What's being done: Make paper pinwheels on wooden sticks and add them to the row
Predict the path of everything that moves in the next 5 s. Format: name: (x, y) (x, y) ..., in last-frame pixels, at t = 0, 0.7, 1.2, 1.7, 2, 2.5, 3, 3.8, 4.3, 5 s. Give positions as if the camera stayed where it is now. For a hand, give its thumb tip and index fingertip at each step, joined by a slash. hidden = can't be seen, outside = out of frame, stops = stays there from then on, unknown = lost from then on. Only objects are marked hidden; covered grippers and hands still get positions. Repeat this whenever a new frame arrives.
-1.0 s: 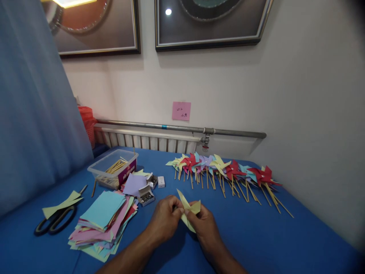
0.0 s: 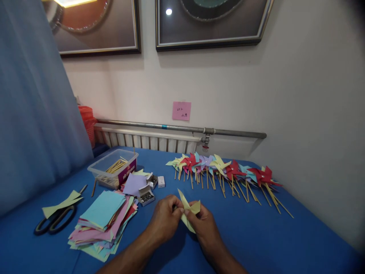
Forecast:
left hand: (179, 210)/(181, 212) (179, 209)/(181, 211) (179, 209)/(180, 207) (181, 207)/(182, 200) (184, 209)/(181, 199) (186, 209)/(183, 200) (187, 212)/(182, 203) (186, 210)/(184, 204) (187, 206)/(183, 203) (136, 163)/(138, 164)

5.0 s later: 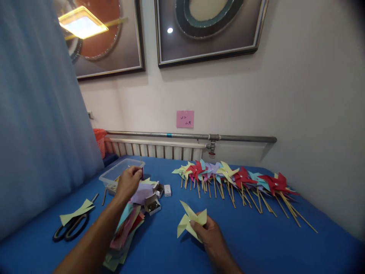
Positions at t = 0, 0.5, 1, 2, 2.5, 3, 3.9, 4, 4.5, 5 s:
right hand: (189, 219)/(191, 219) (189, 220)/(191, 221) (190, 218)/(192, 219) (194, 213)/(195, 213) (194, 215)/(196, 215) stops

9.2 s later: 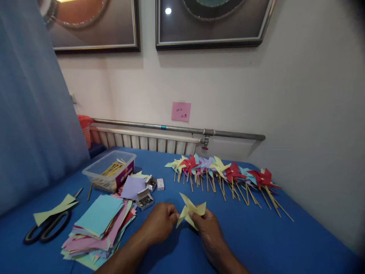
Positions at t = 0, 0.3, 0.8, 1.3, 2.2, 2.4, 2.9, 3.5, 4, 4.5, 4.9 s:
pale yellow paper pinwheel: (190, 211) (191, 210) (192, 209) (188, 196) (188, 194) (187, 192) stops
thin wooden stick: hidden (178, 217) (177, 218) (176, 207) (179, 206) (178, 203) (181, 208) (185, 208) (184, 211) stops
left hand: (176, 215)/(175, 223) (175, 215)/(176, 222) (173, 219)/(173, 224) (176, 208)/(170, 213) (179, 210)/(173, 213) (178, 208)/(173, 212) (185, 210)/(180, 212) (188, 215)/(184, 216) (182, 220)/(182, 219) (183, 219)/(182, 218) (185, 218)/(182, 218)
right hand: (188, 208)/(188, 208) (189, 207)/(190, 207) (191, 207)/(192, 205) (200, 199)/(194, 203) (202, 198)/(198, 201) (201, 198)/(199, 198) (180, 218)/(181, 228) (181, 224)/(184, 231) stops

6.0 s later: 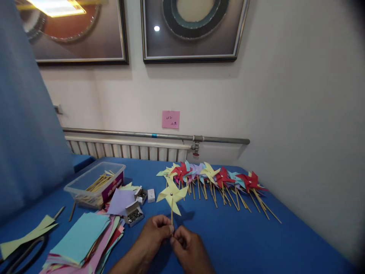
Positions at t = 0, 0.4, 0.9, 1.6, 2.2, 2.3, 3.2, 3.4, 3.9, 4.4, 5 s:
pale yellow paper pinwheel: (172, 195) (171, 196) (171, 197) (171, 197) (167, 196) (168, 196) (243, 176) (241, 177) (240, 178) (241, 181) (241, 181)
thin wooden stick: (172, 218) (171, 218) (172, 219) (172, 220) (171, 218) (173, 219) (254, 192) (247, 194) (246, 195) (245, 201) (245, 201)
left hand: (175, 228)/(171, 230) (177, 226)/(170, 231) (178, 226)/(170, 232) (173, 231)/(170, 237) (173, 227)/(168, 236) (175, 226)/(168, 235) (172, 232)/(170, 239) (172, 232)/(170, 240) (172, 233)/(170, 240) (171, 231)/(169, 239) (166, 231)/(167, 238)

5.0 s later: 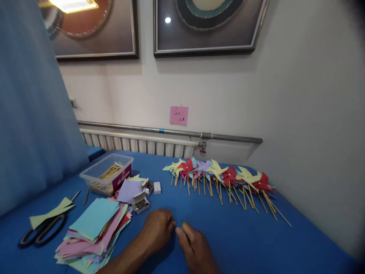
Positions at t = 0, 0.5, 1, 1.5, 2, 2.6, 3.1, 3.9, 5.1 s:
lavender paper square: (129, 191) (129, 191) (133, 187) (134, 188) (142, 184) (175, 214) (178, 219) (181, 221) (183, 227)
left hand: (171, 221)/(172, 228) (147, 193)/(146, 196) (129, 191)/(122, 187) (126, 188)/(125, 181) (144, 184)/(142, 182) (174, 205)/(170, 204) (178, 208)/(172, 206) (180, 214)/(172, 215) (181, 210)/(170, 217)
right hand: (176, 226)/(183, 244) (177, 223)/(185, 241) (176, 223)/(185, 242) (177, 224)/(186, 242) (179, 225)/(181, 230) (175, 232)/(176, 207) (180, 215)/(178, 213) (186, 212)/(182, 210) (182, 216)/(178, 210)

